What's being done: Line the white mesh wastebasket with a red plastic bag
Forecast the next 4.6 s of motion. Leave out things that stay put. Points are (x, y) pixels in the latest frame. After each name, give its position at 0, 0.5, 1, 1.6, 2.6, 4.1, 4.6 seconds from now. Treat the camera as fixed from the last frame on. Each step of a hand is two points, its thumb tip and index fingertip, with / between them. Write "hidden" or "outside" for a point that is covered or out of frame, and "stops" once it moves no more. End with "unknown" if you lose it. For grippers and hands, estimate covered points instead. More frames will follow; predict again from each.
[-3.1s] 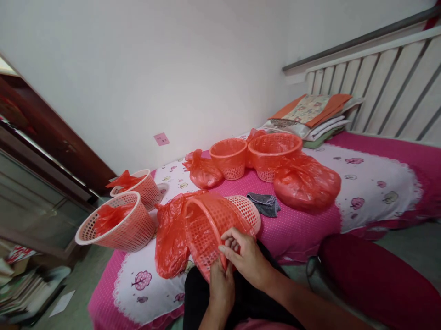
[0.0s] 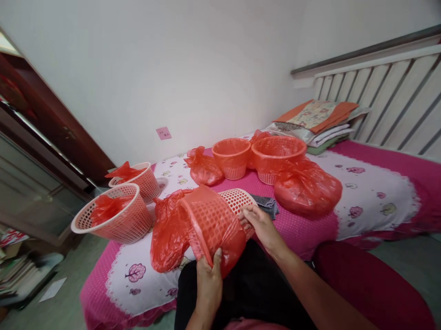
white mesh wastebasket: (222, 221) (223, 221) (224, 222) (224, 222) hidden (221, 232) (223, 229)
red plastic bag liner: (212, 229) (212, 232) (212, 238) (214, 243) hidden (210, 242) (217, 247)
left hand: (225, 246)/(225, 258) (218, 244)/(219, 245) unknown
right hand: (240, 210)/(240, 213) (240, 213)/(240, 220) (240, 216)/(242, 221) (237, 230)/(239, 232) (252, 216)/(252, 220) (224, 265)/(232, 272) (229, 233)/(237, 238)

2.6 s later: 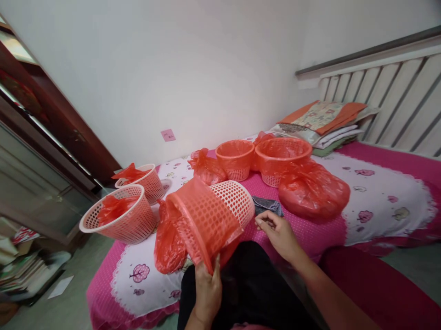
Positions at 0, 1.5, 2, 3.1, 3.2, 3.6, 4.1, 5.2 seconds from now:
white mesh wastebasket: hidden (224, 234) (226, 232) (226, 226) (227, 224) (229, 222) (222, 219) (198, 199)
red plastic bag liner: hidden (213, 244) (220, 249) (219, 242) (219, 239) (221, 232) (213, 233) (197, 199)
right hand: (256, 219)/(256, 222) (227, 267)/(235, 275) (233, 235)/(241, 240) (244, 223)/(248, 232) (247, 218)/(246, 229) (244, 217)/(248, 221) (248, 221)/(250, 225) (251, 226)/(255, 231)

